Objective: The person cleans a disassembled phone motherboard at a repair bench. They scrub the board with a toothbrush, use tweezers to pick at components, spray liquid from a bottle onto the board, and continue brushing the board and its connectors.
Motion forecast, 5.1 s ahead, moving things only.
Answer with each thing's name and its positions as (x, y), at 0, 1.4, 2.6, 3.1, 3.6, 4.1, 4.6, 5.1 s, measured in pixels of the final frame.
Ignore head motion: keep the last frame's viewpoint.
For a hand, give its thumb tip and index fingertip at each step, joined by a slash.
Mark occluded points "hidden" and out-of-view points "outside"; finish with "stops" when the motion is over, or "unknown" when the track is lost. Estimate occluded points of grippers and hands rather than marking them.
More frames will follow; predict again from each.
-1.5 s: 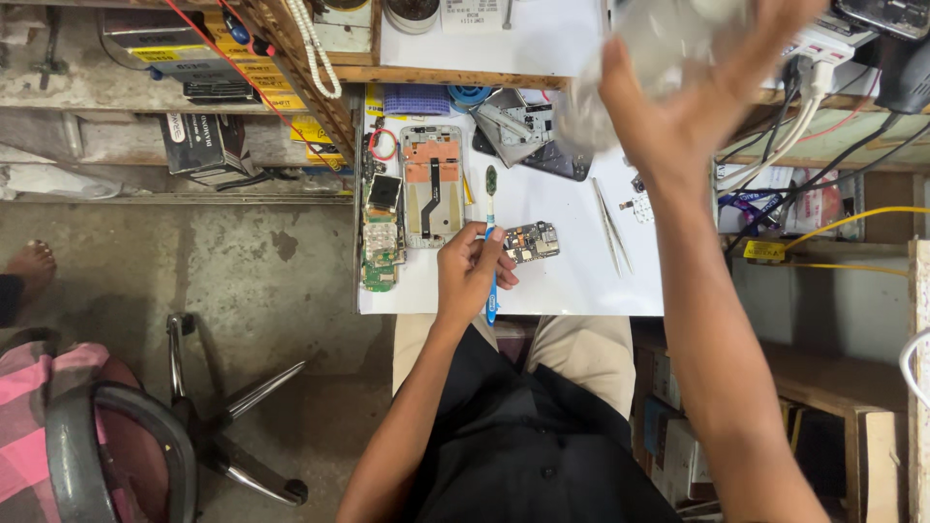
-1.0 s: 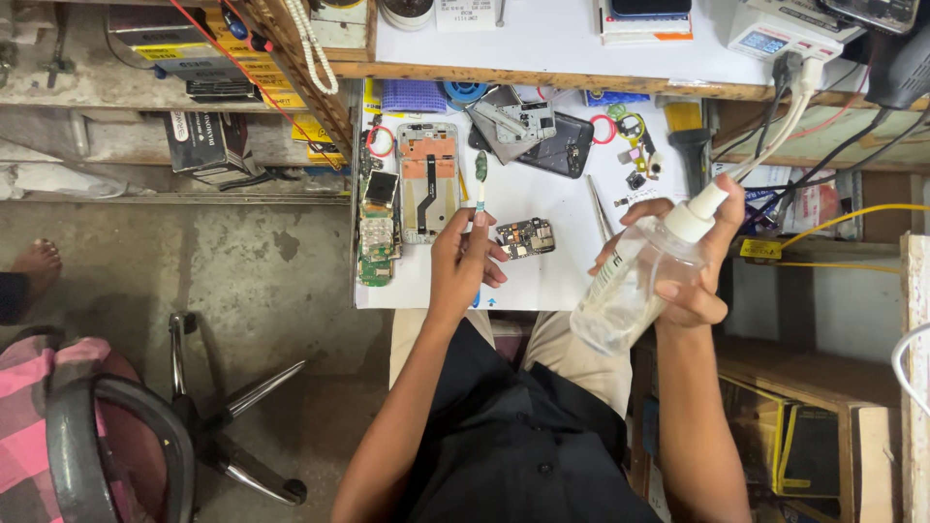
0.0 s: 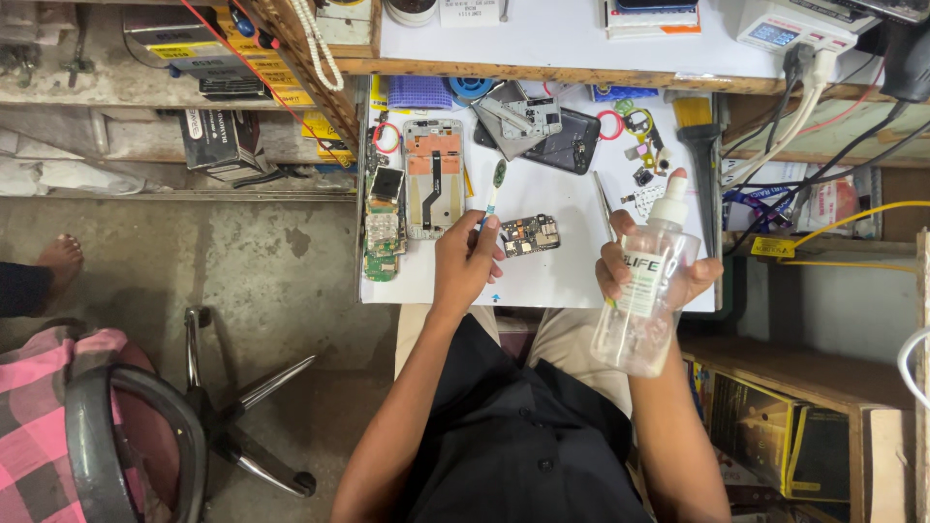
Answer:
clear plastic spray bottle: (645, 285) (603, 285) (614, 284) (597, 174) outside stops
blue and white toothbrush: (482, 227) (482, 230) (470, 232) (467, 234) (460, 228) (530, 259) (577, 275) (555, 273)
left hand: (494, 218)/(500, 225) (525, 243)/(486, 239) (506, 226)/(481, 239) (487, 218)/(490, 233) (460, 206)/(479, 214) (529, 236)/(530, 222) (514, 250)/(509, 203) (517, 249)/(499, 202)
right hand: (702, 265)/(680, 174) (576, 275)/(596, 212) (590, 263)/(632, 200) unknown

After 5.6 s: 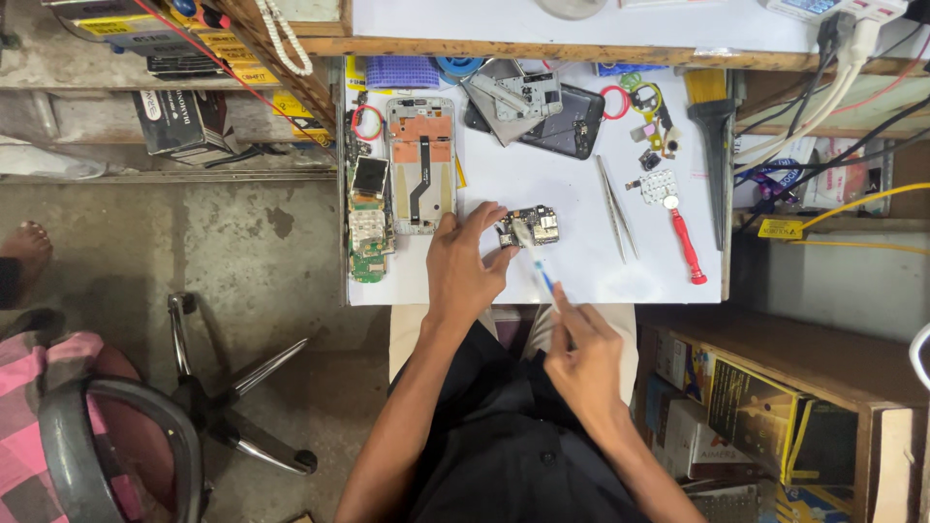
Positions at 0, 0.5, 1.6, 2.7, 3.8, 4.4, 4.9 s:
blue and white toothbrush: (546, 282) (584, 277) (570, 295) (592, 294) (585, 278) (581, 268) (581, 258)
left hand: (511, 250)/(494, 204) (512, 250)/(501, 203) (512, 254)/(512, 213) stops
right hand: (563, 315)/(562, 278) (583, 305)/(586, 271) (581, 326)/(583, 292) (594, 327)/(595, 295) (593, 314)/(589, 281) (590, 298)/(590, 268) (586, 294)/(583, 261)

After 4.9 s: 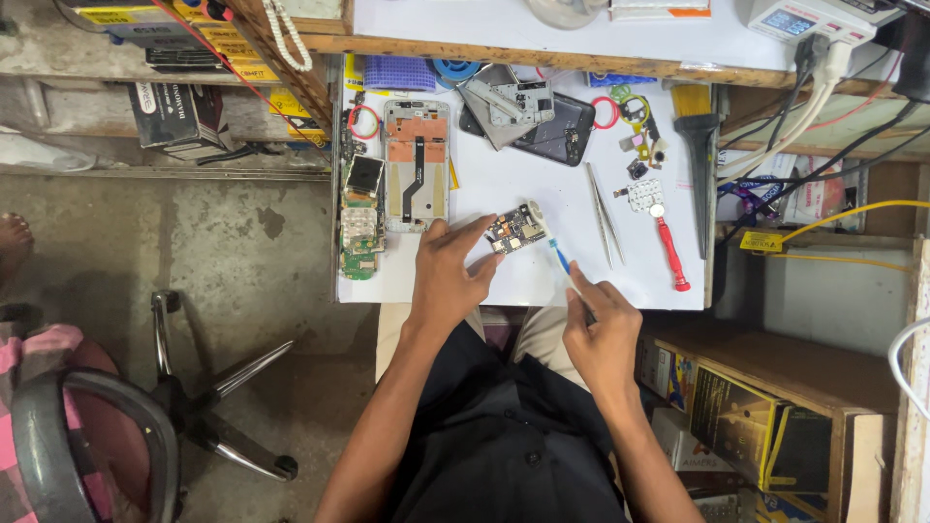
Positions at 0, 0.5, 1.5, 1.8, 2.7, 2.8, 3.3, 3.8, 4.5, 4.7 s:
blue and white toothbrush: (564, 261) (560, 267) (543, 265) (557, 267) (554, 292) (557, 287) (565, 281) (549, 287) (571, 273) (557, 281)
left hand: (497, 260)/(492, 216) (497, 259)/(492, 217) (497, 260)/(491, 217) (497, 260)/(491, 217) (496, 262)/(489, 219) (495, 261)/(488, 218) (493, 261)/(489, 218) (494, 260)/(489, 219) (494, 263)/(499, 226) (515, 258)/(505, 229)
right hand: (568, 297)/(566, 264) (570, 298)/(568, 266) (563, 294)/(561, 261) (570, 298)/(569, 266) (568, 325)/(566, 294) (565, 327)/(564, 294) (567, 321)/(564, 290) (565, 319)/(562, 288) (580, 306)/(584, 276) (570, 312)/(571, 283)

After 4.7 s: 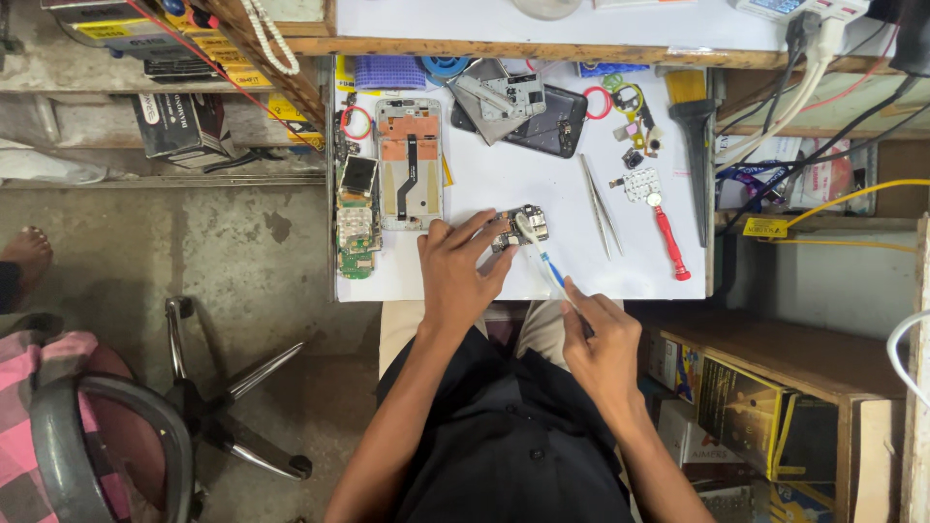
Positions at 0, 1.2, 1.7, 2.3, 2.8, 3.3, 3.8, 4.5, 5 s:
blue and white toothbrush: (557, 273) (544, 256) (543, 266) (545, 260) (545, 271) (551, 288) (549, 292) (567, 296) (607, 263)
small black phone motherboard: (519, 228) (518, 226) (517, 225) (517, 224) (516, 225) (516, 227) (517, 225) (518, 226) (494, 232)
left hand: (513, 251)/(503, 222) (519, 248)/(501, 214) (514, 247)/(500, 214) (513, 245)/(501, 214) (512, 247)/(500, 214) (512, 247)/(500, 214) (513, 247)/(500, 214) (512, 247)/(504, 212) (526, 247)/(487, 205)
right hand: (570, 303)/(570, 275) (558, 291)/(555, 261) (558, 300)/(555, 270) (558, 298)/(557, 268) (560, 307)/(557, 278) (564, 319)/(561, 291) (563, 326)/(560, 294) (576, 329)/(579, 302) (608, 303)/(614, 278)

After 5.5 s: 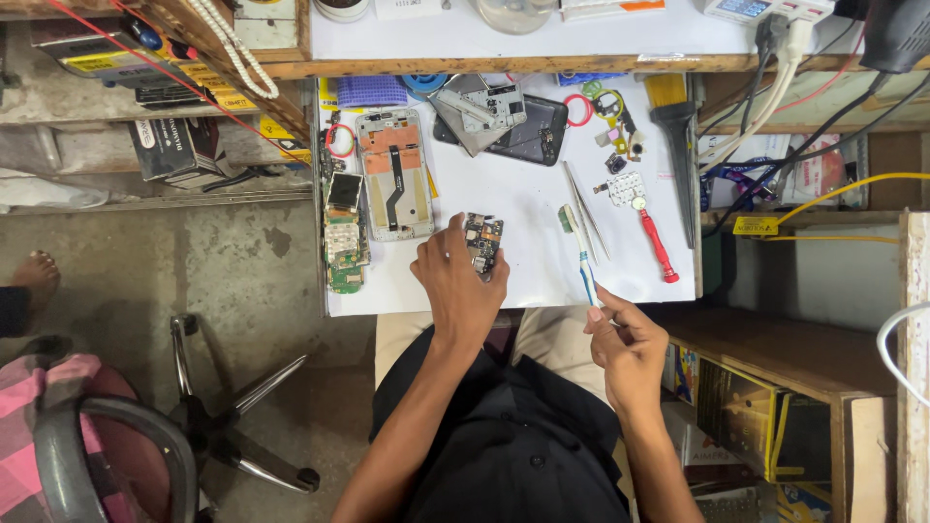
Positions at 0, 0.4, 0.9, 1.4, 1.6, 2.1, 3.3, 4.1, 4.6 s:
blue and white toothbrush: (589, 273) (591, 277) (575, 275) (568, 265) (562, 264) (552, 268) (556, 248) (548, 259) (557, 247)
small black phone motherboard: (481, 243) (511, 224) stops
left hand: (498, 258)/(458, 216) (515, 248)/(502, 188) (518, 253)/(497, 214) stops
right hand: (592, 313)/(593, 287) (593, 312)/(597, 287) (582, 308)/(586, 282) (580, 294)/(581, 267) (572, 297)/(572, 270) (572, 298)/(572, 269) (572, 286)/(566, 253) (566, 290)/(561, 260) (577, 286)/(569, 256)

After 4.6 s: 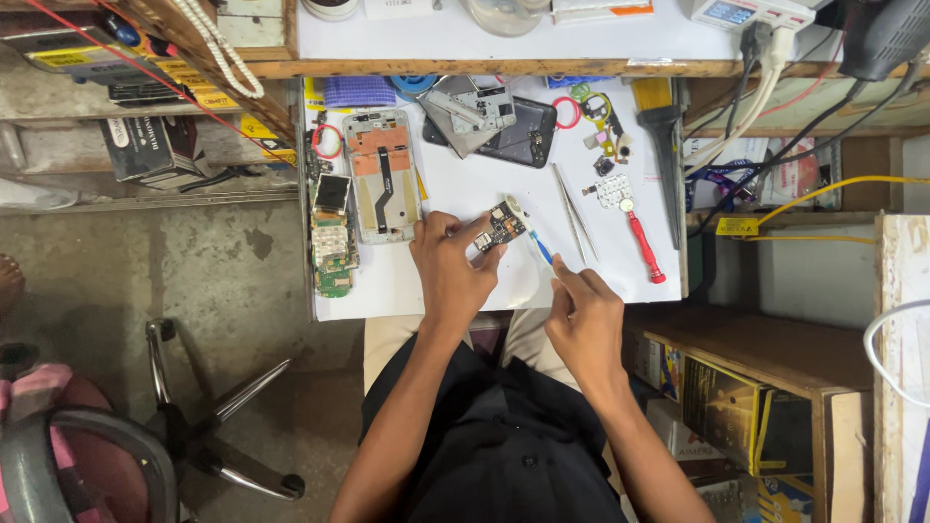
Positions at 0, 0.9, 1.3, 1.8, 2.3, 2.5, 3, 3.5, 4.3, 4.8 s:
blue and white toothbrush: (543, 250) (544, 245) (541, 260) (546, 281) (553, 278) (537, 281) (549, 270) (524, 286) (534, 290) (520, 290)
left hand: (502, 254)/(488, 215) (502, 255)/(487, 215) (502, 253)/(487, 215) (503, 254)/(488, 216) (502, 255)/(487, 216) (502, 254)/(487, 217) (501, 257)/(487, 217) (488, 260)/(487, 218) (484, 261)/(490, 218) (477, 261)/(489, 216)
right hand: (563, 288)/(555, 259) (560, 281)/(555, 249) (556, 292)/(552, 263) (564, 315)/(560, 286) (565, 313)/(561, 282) (559, 312)/(553, 283) (559, 308)/(556, 277) (550, 312)/(545, 283) (555, 322)/(550, 291) (540, 319)/(535, 292)

